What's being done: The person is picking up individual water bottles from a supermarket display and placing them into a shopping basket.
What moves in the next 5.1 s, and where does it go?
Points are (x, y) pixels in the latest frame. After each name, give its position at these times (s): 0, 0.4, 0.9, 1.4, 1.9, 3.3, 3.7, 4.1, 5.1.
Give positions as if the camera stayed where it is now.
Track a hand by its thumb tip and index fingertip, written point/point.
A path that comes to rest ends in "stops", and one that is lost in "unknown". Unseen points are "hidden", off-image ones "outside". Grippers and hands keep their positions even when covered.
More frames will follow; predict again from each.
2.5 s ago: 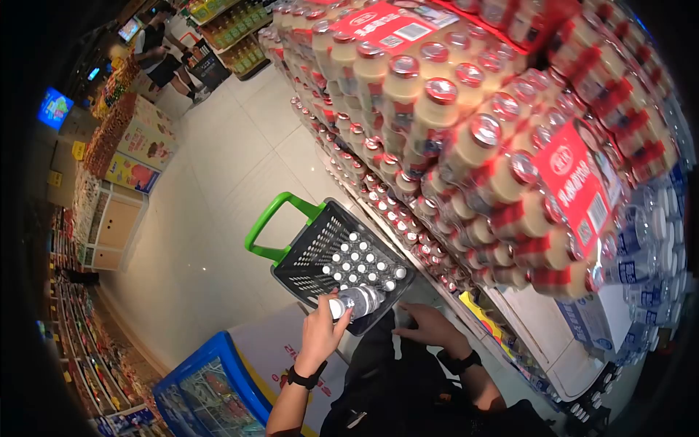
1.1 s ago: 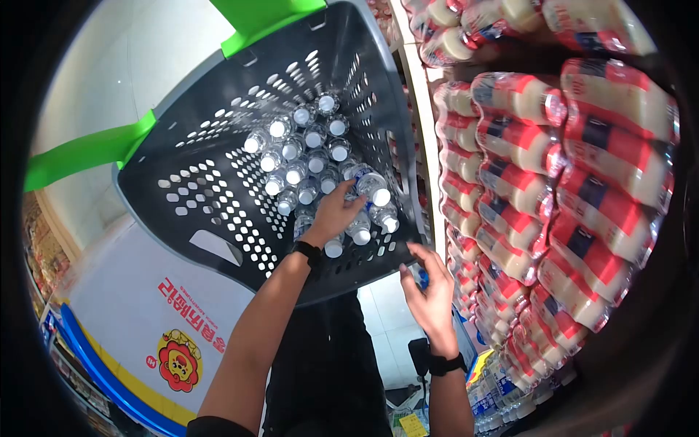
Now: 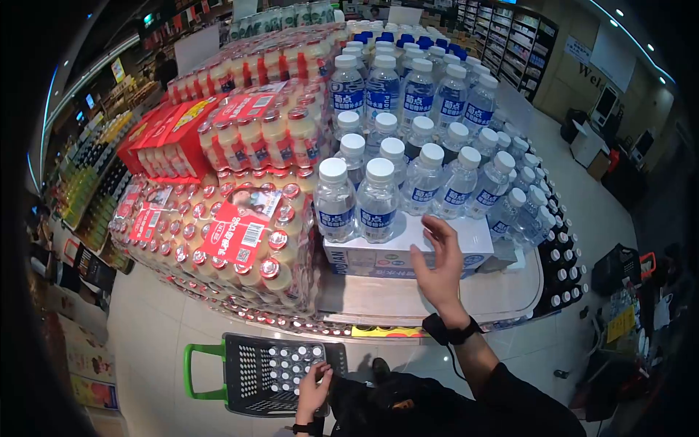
clear water bottle with blue label: (378, 203) (383, 202) (401, 209) (405, 410) outside (288, 387) (304, 376) (307, 369) hidden
left hand: (329, 369)/(324, 361) (324, 377)/(321, 370) (340, 383)/(337, 374) (445, 421)/(385, 396) outside (295, 392)/(282, 389) (310, 376)/(300, 373) (315, 371)/(299, 365) (300, 386)/(300, 384)
right hand: (412, 246)/(430, 215) (374, 226)/(411, 180) (385, 238)/(425, 192) (433, 413)/(383, 375) (420, 431)/(340, 425) (300, 396)/(287, 387) (304, 385)/(294, 377) (310, 372)/(303, 364) (319, 374)/(308, 368)

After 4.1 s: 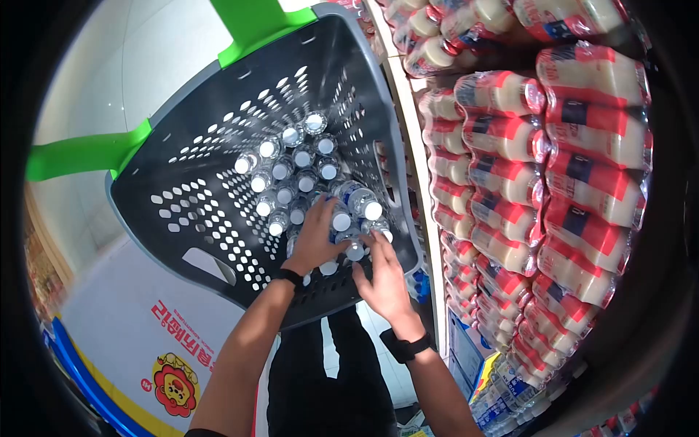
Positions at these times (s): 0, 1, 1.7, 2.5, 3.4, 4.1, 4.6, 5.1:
left hand: (347, 237)/(336, 195) (330, 320)/(329, 306) outside unknown
right hand: (358, 264)/(364, 233) (460, 425)/(470, 412) unknown

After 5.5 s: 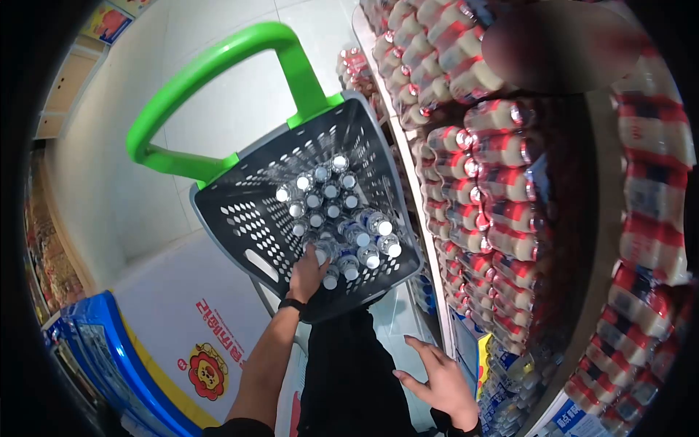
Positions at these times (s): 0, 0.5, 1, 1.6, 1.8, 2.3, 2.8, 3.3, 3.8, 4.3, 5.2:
clear water bottle with blue label: (321, 251) (334, 239) (334, 233) stops
left hand: (328, 255)/(312, 240) (349, 255)/(331, 227) (339, 265)/(325, 243) (420, 382)/(417, 370) (445, 401)/(441, 388) (463, 404)/(460, 388) outside unknown
right hand: (399, 372)/(412, 338) (415, 354)/(423, 331) (446, 392)/(455, 370) unknown

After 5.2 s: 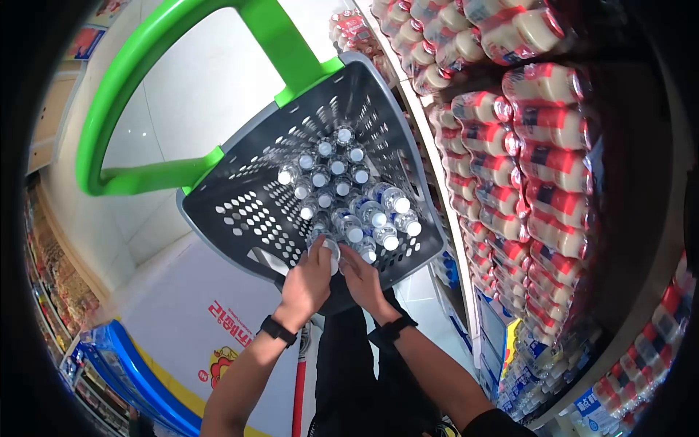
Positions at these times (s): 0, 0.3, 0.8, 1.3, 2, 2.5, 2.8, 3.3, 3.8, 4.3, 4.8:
clear water bottle with blue label: (324, 247) (327, 235) (329, 233) (327, 230) hidden hidden hidden hidden hidden hidden hidden
left hand: (322, 272)/(322, 253) (330, 254)/(323, 232) (340, 251)/(321, 222) (338, 232)/(315, 221) (402, 435)/(401, 422) outside outside unknown
right hand: (344, 263)/(342, 242) (334, 254)/(339, 233) (347, 252)/(349, 236) (386, 258)/(390, 241) unknown

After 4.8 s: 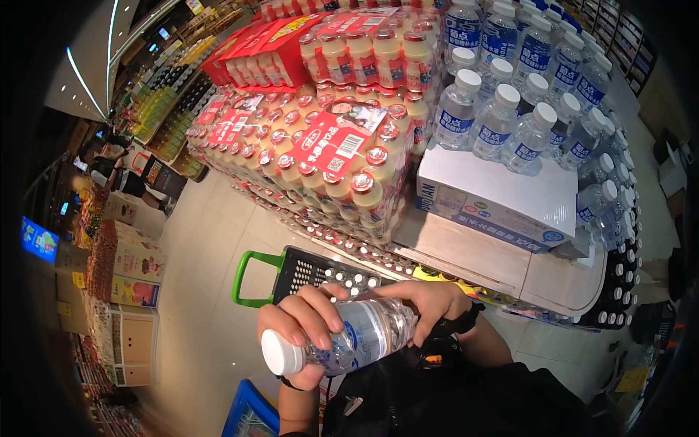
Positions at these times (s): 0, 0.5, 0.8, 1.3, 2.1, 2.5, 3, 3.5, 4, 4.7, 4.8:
clear water bottle with blue label: (344, 339) (339, 314) (339, 307) (346, 284) (353, 280) hidden hidden hidden hidden hidden hidden
clear water bottle with blue label: (529, 140) (529, 140) (529, 140) (529, 140) (529, 140) (529, 140) (529, 140) (529, 140) (532, 121) (481, 305) (468, 308)
left hand: (319, 379)/(290, 332) (313, 318)/(307, 302) (337, 311)/(326, 297) (346, 289)/(339, 279) (349, 289)/(340, 281) (344, 312)/(350, 302) (376, 296)/(386, 287) (420, 285)/(433, 277) (405, 317)/(407, 310) (465, 336)/(445, 285) (488, 333)/(464, 273)
right hand: (411, 341)/(355, 291) (362, 319)/(346, 282) (336, 306)/(337, 291) (334, 285)/(342, 281) (362, 291)/(363, 284) (354, 300)/(351, 288) (466, 250)/(466, 237) (546, 162)/(575, 143) (524, 134)/(552, 115) (504, 341)/(493, 290) (478, 342)/(474, 294)

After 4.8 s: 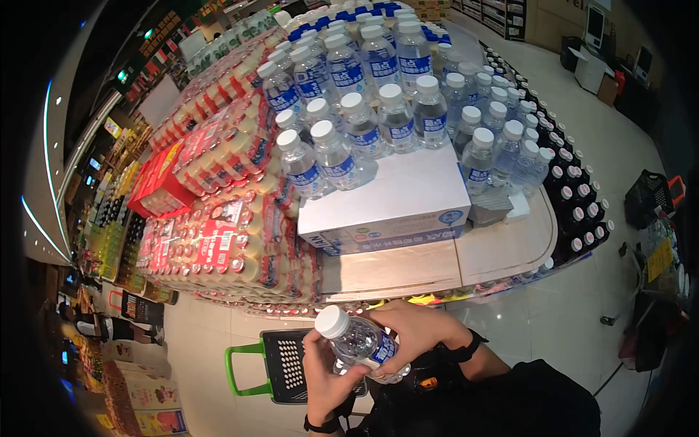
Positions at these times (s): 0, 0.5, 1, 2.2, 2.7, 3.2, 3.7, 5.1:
clear water bottle with blue label: (363, 343) (309, 366) (276, 399) (305, 382) (321, 359) (326, 354) (320, 358) hidden
left hand: (367, 362)/(330, 319) (252, 378)/(246, 337) (240, 422)/(209, 398) (318, 388)/(306, 382) (332, 364)/(326, 361) (338, 357)/(321, 352) (333, 372)/(331, 371) (326, 366)/(322, 358)
right hand: (381, 369)/(365, 329) (358, 379)/(323, 329) (324, 400)/(280, 346) (316, 388)/(302, 377) (330, 367)/(323, 355) (339, 356)/(334, 350) (322, 364)/(317, 358) (320, 184)/(348, 144)

